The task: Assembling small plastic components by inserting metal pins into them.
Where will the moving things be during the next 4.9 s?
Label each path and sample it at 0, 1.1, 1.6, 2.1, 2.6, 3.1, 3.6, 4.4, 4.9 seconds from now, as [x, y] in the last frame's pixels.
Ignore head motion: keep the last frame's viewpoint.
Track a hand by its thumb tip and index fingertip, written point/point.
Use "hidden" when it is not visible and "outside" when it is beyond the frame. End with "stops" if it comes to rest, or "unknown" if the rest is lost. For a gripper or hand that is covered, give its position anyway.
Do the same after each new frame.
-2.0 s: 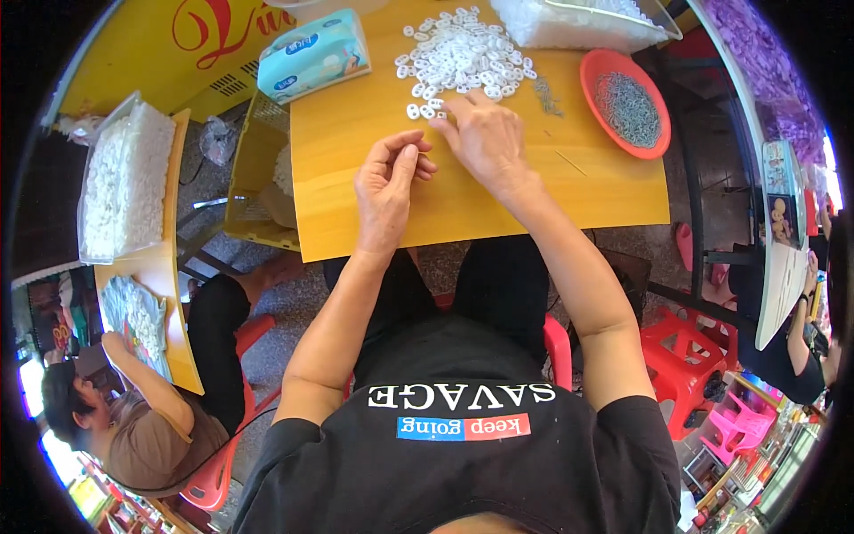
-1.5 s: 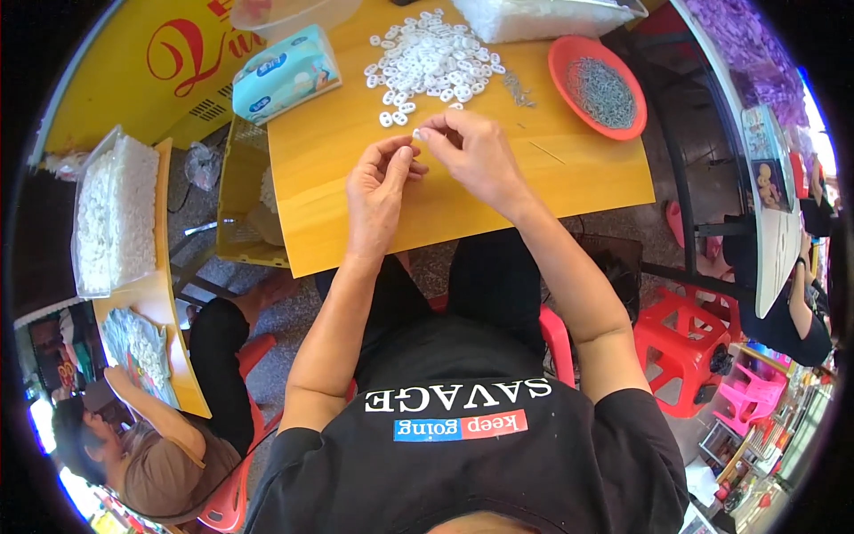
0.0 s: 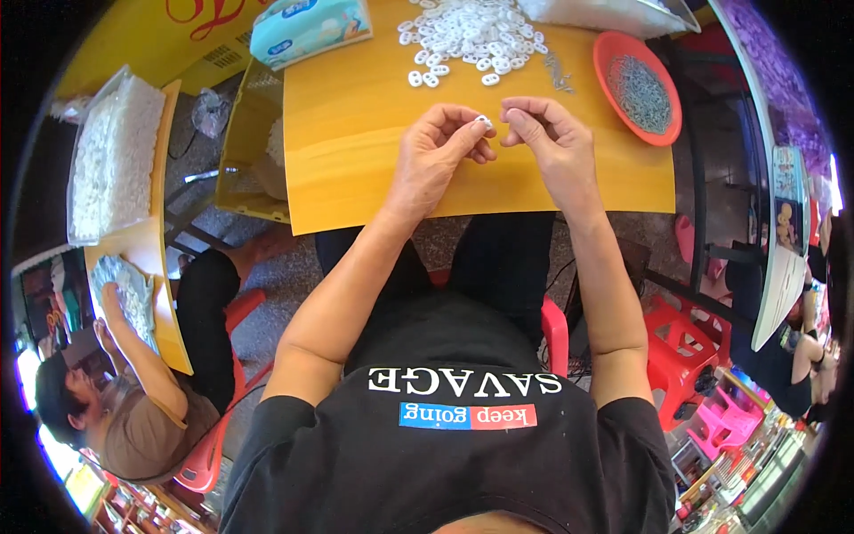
right hand: [513, 115]/[507, 103] [505, 115]/[503, 121] [502, 116]/[499, 124] [495, 120]/[503, 124] [497, 119]/[504, 121] [503, 118]/[508, 118] [492, 122]/[506, 113] [485, 121]/[504, 121] [506, 118]/[514, 119]

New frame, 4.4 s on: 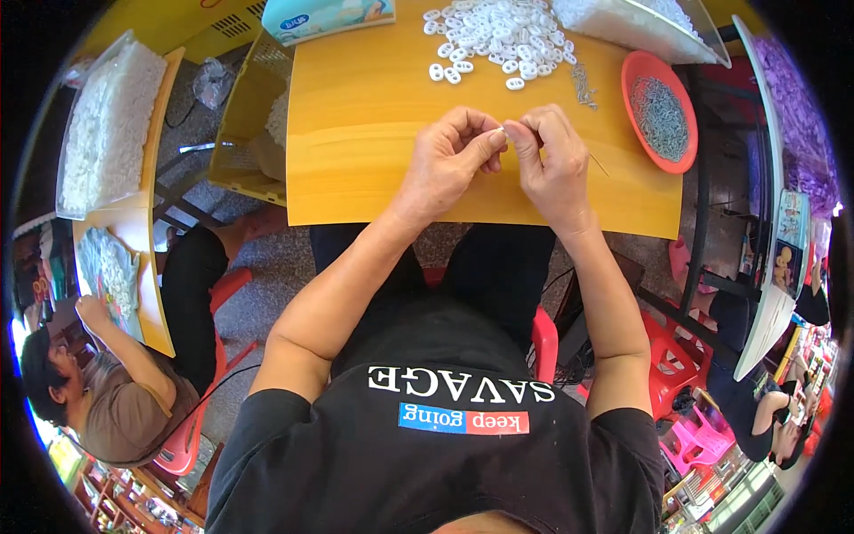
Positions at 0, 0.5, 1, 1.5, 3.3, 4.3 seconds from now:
white oval plastic shell: [515, 83] [515, 83] [515, 83] [514, 84] [520, 110] [517, 113]
left hand: [503, 134]/[499, 136] [505, 131]/[504, 134] [505, 134]/[504, 136] [500, 132]/[500, 132] [489, 123]/[493, 118] [496, 121]/[496, 125]
right hand: [504, 127]/[524, 129] [526, 126]/[534, 128] [515, 138]/[524, 139] [524, 90]/[525, 80] [532, 116]/[525, 105] [524, 122]/[527, 111]

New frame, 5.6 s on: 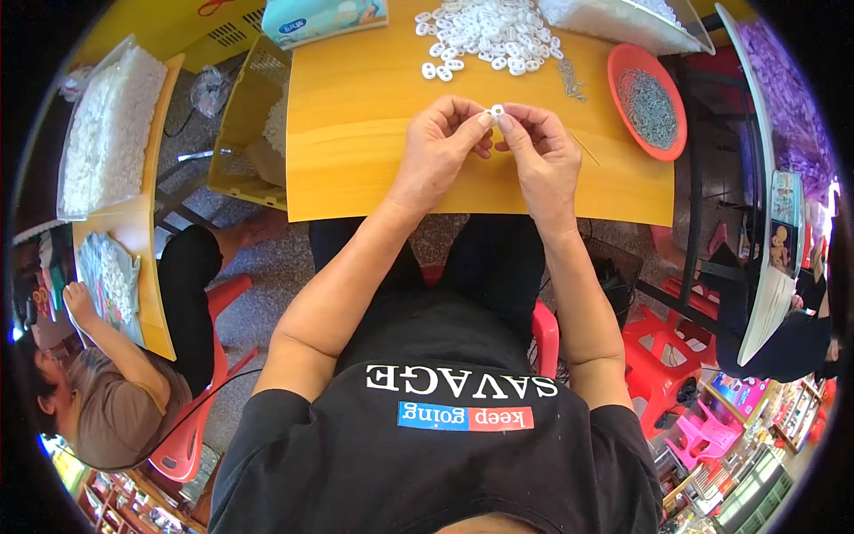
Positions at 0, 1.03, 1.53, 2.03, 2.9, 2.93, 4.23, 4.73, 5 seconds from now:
small white plastic insert: [488, 115] [477, 132] hidden hidden hidden hidden hidden hidden hidden
white oval plastic shell: [498, 112] [482, 127] [468, 133] [253, 85] hidden hidden hidden hidden hidden
small white plastic insert: hidden hidden hidden hidden [474, 104] [473, 105] [507, 114] [500, 120] [497, 114]
left hand: [489, 114]/[488, 119] [480, 136]/[501, 121] [472, 141]/[494, 138] [266, 88]/[259, 70] [430, 113]/[429, 88] [432, 115]/[432, 90] [498, 115]/[502, 119] [503, 126]/[503, 128] [497, 120]/[494, 119]
right hand: [508, 116]/[508, 109] [504, 131]/[506, 94] [490, 143]/[494, 98] [522, 92]/[518, 82] [486, 107]/[487, 95] [487, 105]/[488, 93] [519, 123]/[518, 113] [539, 119]/[540, 107] [594, 113]/[593, 100]

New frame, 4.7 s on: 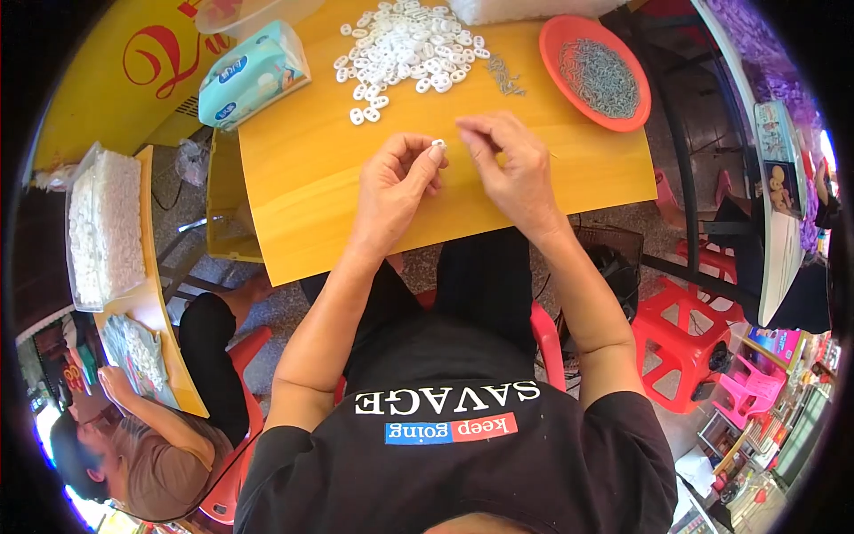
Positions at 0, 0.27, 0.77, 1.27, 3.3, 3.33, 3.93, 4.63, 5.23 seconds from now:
small white plastic insert: [438, 144] [433, 138] [428, 137] hidden [417, 126] stops
left hand: [441, 150]/[443, 151] [434, 145]/[433, 144] [426, 144]/[429, 141] unknown
right hand: [475, 132]/[472, 119] [539, 104]/[535, 90] [533, 104]/[524, 88] [504, 99]/[508, 95] [433, 119]/[428, 121] [433, 120]/[427, 121] [428, 118]/[425, 113] [431, 127]/[438, 119] [429, 122]/[435, 121]

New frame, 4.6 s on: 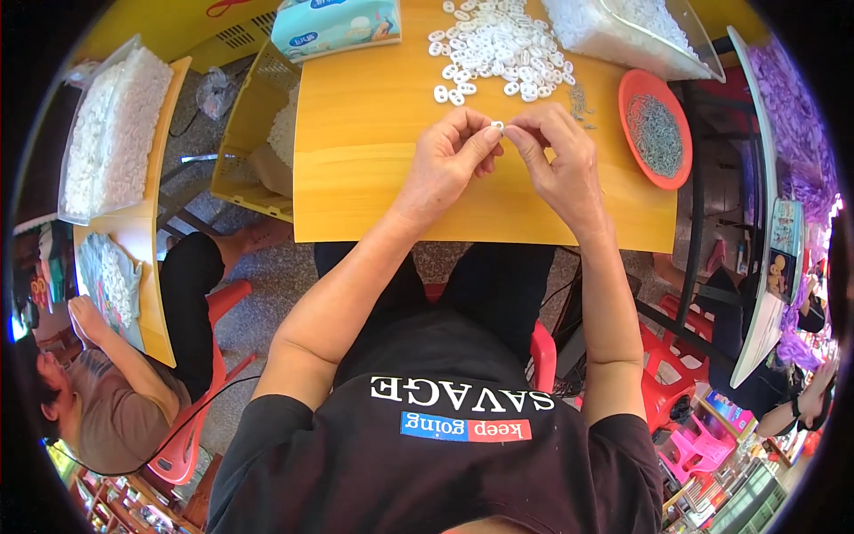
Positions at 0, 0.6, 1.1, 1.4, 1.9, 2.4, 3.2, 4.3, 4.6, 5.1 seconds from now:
small white plastic insert: [496, 125] [496, 120] [497, 128] [486, 115] [488, 115] [486, 112] hidden [489, 113] [483, 114] hidden
white oval plastic shell: hidden hidden hidden hidden [511, 88] [509, 107] [505, 107] [499, 111] [489, 111] [481, 131]
left hand: [496, 128]/[496, 136] [494, 125]/[494, 132] [495, 131]/[496, 139] [484, 118]/[487, 126] stops
right hand: [514, 130]/[522, 125] [508, 124]/[513, 125] [505, 129]/[515, 132] [510, 114]/[516, 111] [525, 96]/[530, 88] [522, 103]/[514, 97] [515, 111]/[516, 101] [506, 114]/[509, 104] [496, 117]/[499, 109] [504, 131]/[510, 92]

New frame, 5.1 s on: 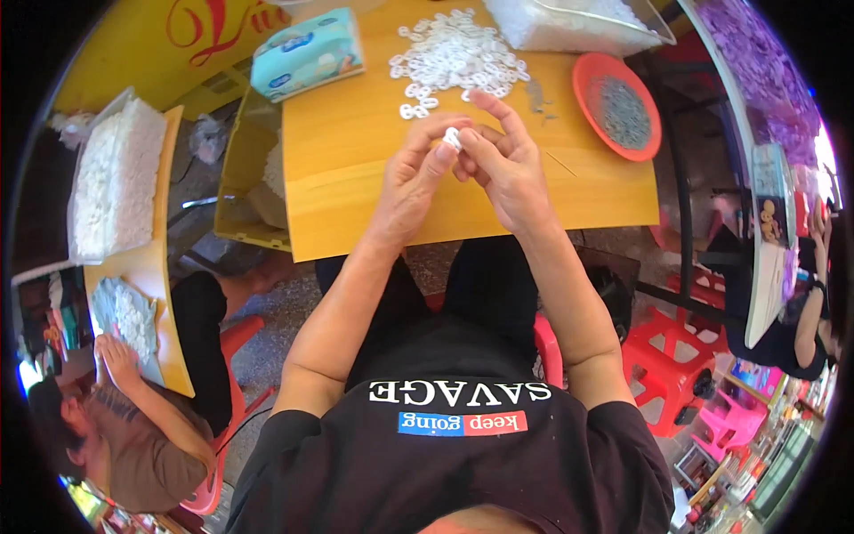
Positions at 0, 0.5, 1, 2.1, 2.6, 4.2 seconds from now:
white oval plastic shell: [452, 138] [434, 152] [276, 147] hidden hidden hidden
left hand: [459, 142]/[470, 126] [432, 159]/[452, 153] [287, 149]/[291, 129] [486, 145]/[490, 127] [487, 146]/[492, 134] [469, 84]/[471, 76]
right hand: [471, 134]/[475, 100] [443, 160]/[462, 115] [470, 149]/[462, 141] [550, 129]/[555, 127] [556, 118]/[555, 103] [518, 147]/[522, 142]

